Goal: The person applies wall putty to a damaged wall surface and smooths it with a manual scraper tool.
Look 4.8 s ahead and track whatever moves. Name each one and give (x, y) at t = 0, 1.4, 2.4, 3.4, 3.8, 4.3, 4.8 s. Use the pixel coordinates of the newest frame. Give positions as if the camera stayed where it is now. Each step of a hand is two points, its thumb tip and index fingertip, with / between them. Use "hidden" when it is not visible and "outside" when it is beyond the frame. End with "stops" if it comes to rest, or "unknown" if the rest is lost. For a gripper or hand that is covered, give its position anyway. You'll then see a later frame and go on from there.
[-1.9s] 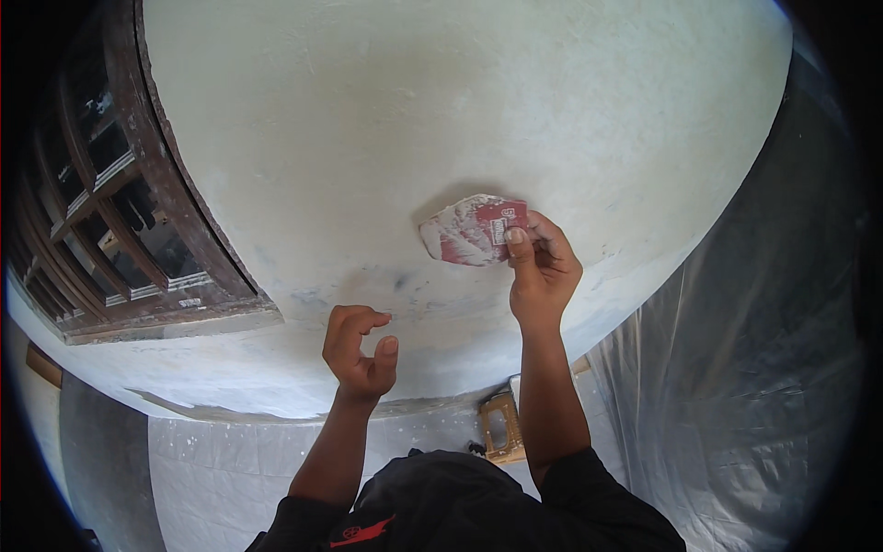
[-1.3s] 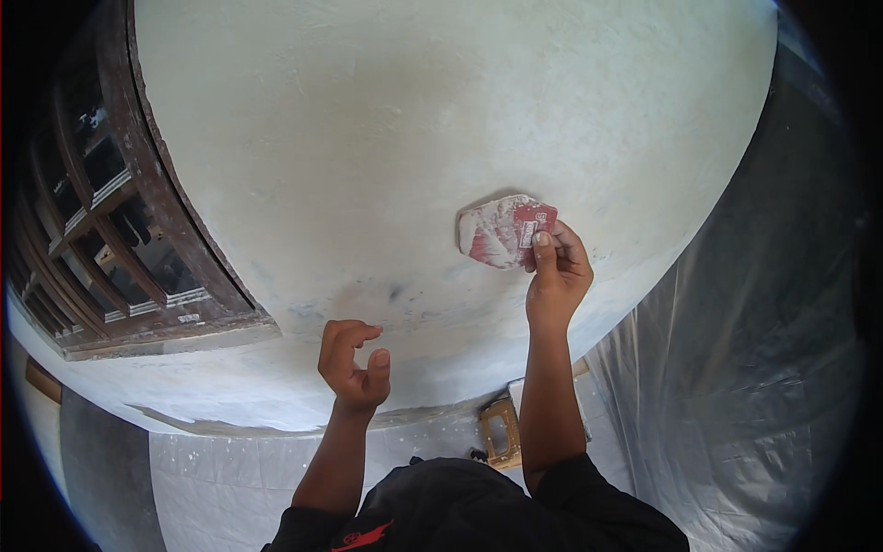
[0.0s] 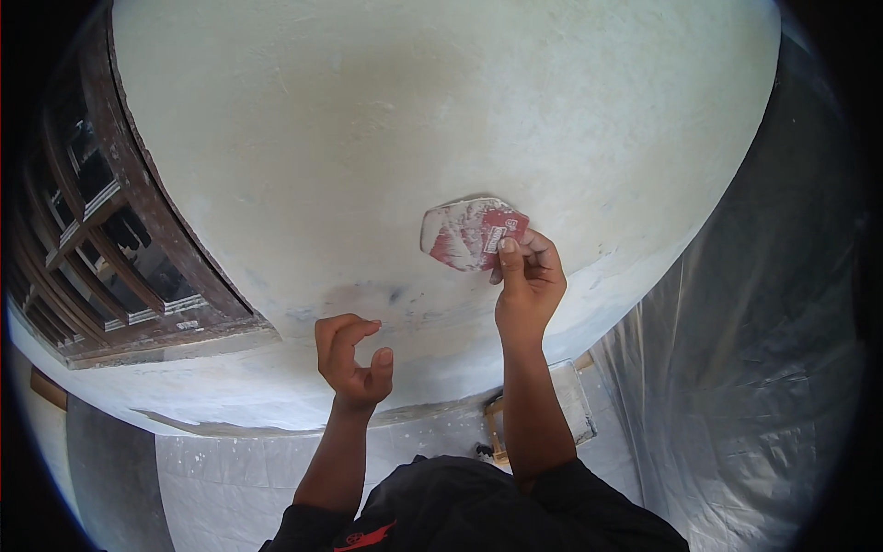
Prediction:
red plastic putty scraper: (472, 233) (444, 291) (471, 268) (476, 298) (478, 315) (554, 402) (592, 426)
left hand: (388, 348)/(370, 324) (376, 358)/(362, 338) (396, 363)/(383, 344) (411, 373)/(398, 358) (430, 384)/(415, 368) (492, 401)/(484, 402) (586, 416)/(578, 429)
right hand: (511, 244)/(515, 234) (456, 311)/(463, 299) (484, 294)/(489, 283) (490, 314)/(496, 304) (493, 331)/(498, 324) (556, 414)/(558, 413) (592, 436)/(596, 440)

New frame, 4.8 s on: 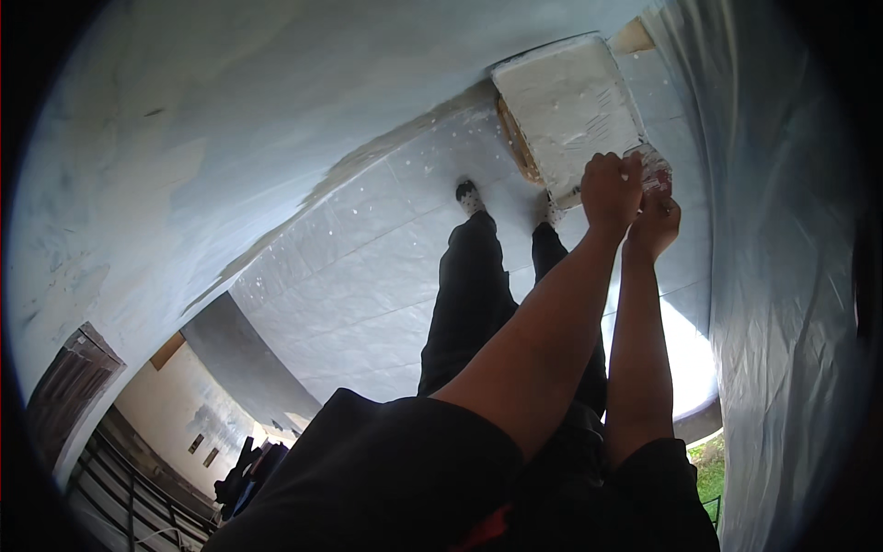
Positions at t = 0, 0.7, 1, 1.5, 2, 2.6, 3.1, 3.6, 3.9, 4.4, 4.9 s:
red plastic putty scraper: (651, 170) (612, 153) (579, 158) (563, 166) (560, 157) (560, 159) (557, 158) (559, 159) (564, 160) (555, 166) (553, 163)
left hand: (638, 156)/(624, 175) (570, 130)/(565, 153) (495, 149)/(508, 165) (501, 148)/(527, 169) (498, 148)/(528, 168) (497, 149)/(531, 167) (496, 151)/(531, 168) (492, 152)/(528, 168) stops
right hand: (649, 190)/(657, 196) (627, 157)/(629, 161) (594, 162)/(595, 155) (575, 166)/(577, 155) (574, 161)/(574, 148) (573, 155)/(575, 145) (569, 156)/(569, 148) (573, 158)/(575, 149) (576, 160)/(577, 150) (567, 168)/(569, 158) (563, 164)/(564, 153)

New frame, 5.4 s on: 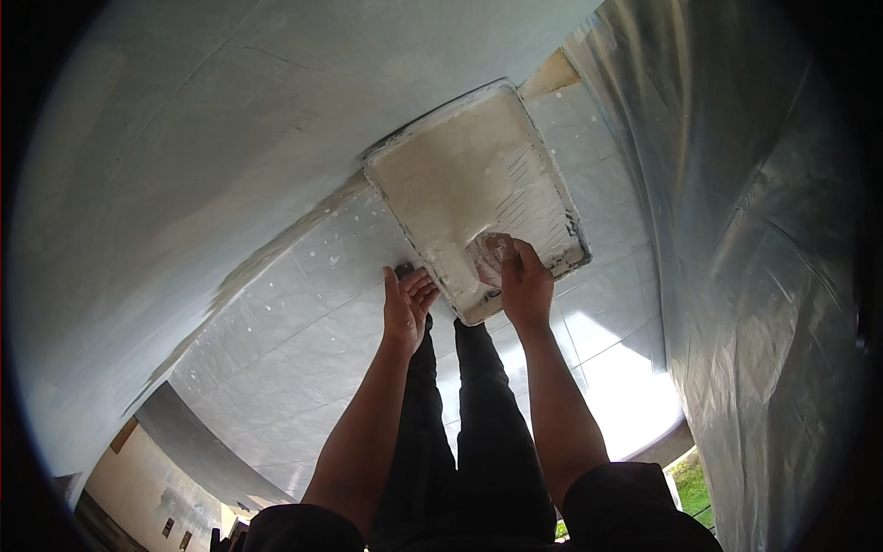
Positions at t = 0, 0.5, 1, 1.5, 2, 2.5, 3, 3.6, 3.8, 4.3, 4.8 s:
red plastic putty scraper: (493, 258) (469, 278) (484, 268) (552, 282) hidden hidden hidden hidden hidden hidden hidden
left hand: (381, 267)/(429, 269) (388, 277)/(436, 280) (386, 284)/(428, 289) (352, 330)/(400, 324) (199, 448)/(310, 321) unknown
right hand: (505, 256)/(504, 242) (488, 271)/(487, 261) (503, 270)/(498, 262) (574, 320)/(563, 272) unknown

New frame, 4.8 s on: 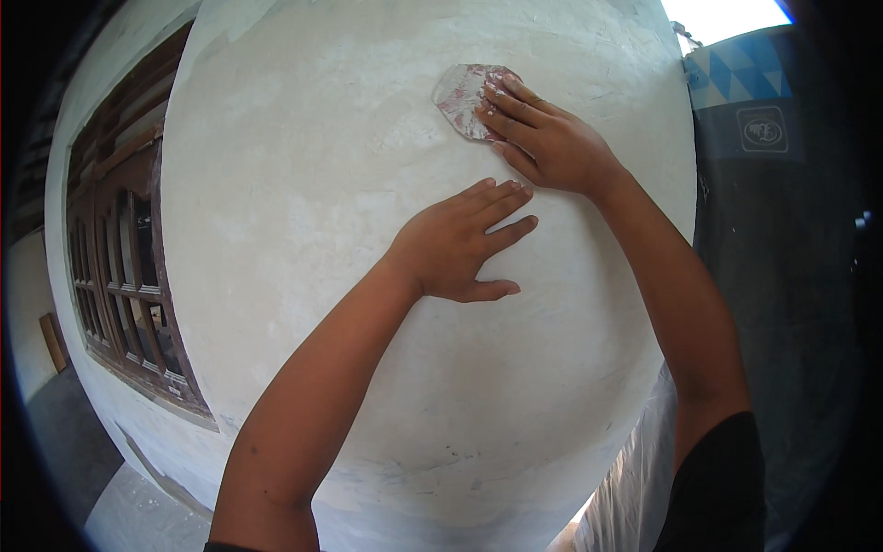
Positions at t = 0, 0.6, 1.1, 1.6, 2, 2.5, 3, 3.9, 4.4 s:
red plastic putty scraper: (477, 102) (488, 119) (497, 122) (500, 121) (483, 114) (483, 117) (470, 110) (464, 93) (458, 103)
right hand: (501, 145)/(483, 111) (510, 158)/(493, 126) (521, 160)/(503, 130) (518, 161)/(503, 127) (505, 157)/(491, 122) (503, 160)/(491, 124) (489, 155)/(478, 120) (479, 136)/(469, 102) (479, 145)/(465, 113)

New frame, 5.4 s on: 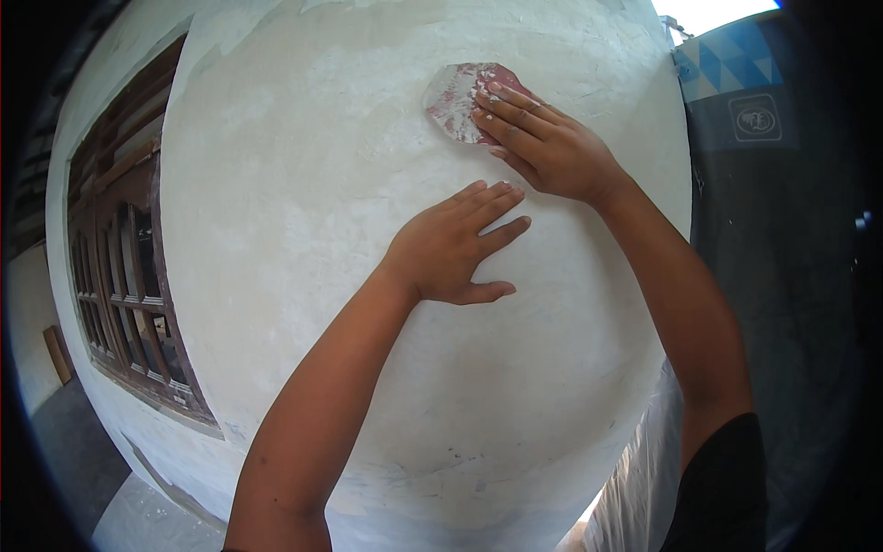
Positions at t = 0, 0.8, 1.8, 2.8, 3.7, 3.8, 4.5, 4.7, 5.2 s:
red plastic putty scraper: (470, 102) (560, 64) (534, 111) (527, 99) (546, 101) (533, 97) (506, 104) (547, 102) (515, 90)
left hand: (508, 284)/(530, 222) (506, 284)/(529, 220) (500, 304)/(530, 240) stops
right hand: (492, 153)/(476, 116) (584, 75)/(583, 59) (560, 95)/(566, 105) (561, 86)/(556, 102) (567, 86)/(569, 97) (560, 84)/(561, 95) (541, 86)/(551, 97) (575, 89)/(572, 103) (546, 75)/(545, 87)

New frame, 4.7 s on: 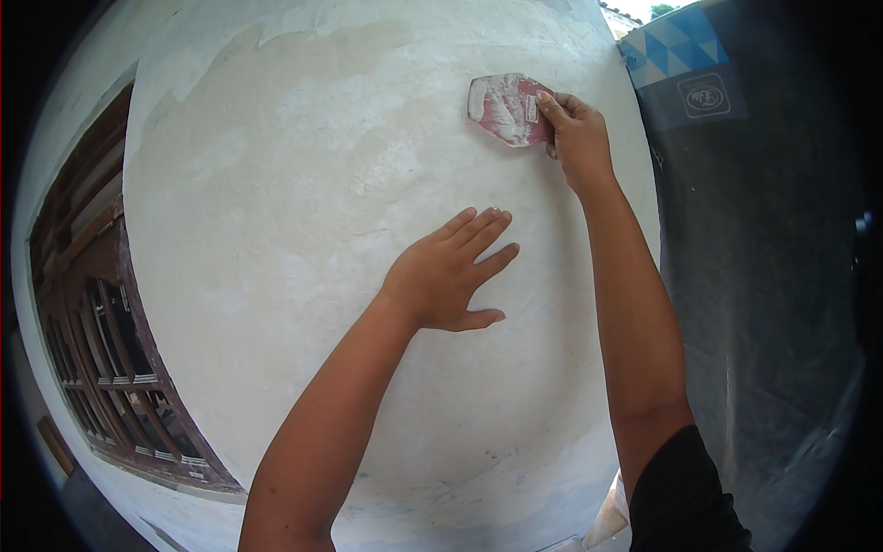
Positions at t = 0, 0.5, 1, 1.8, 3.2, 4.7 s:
red plastic putty scraper: (510, 110) (479, 103) (494, 81) (514, 164) (509, 125) (505, 138)
right hand: (537, 95)/(533, 108) (508, 85)/(506, 96) (519, 100)/(516, 81) (537, 195)/(515, 161) (530, 157)/(511, 122) (531, 161)/(507, 131)

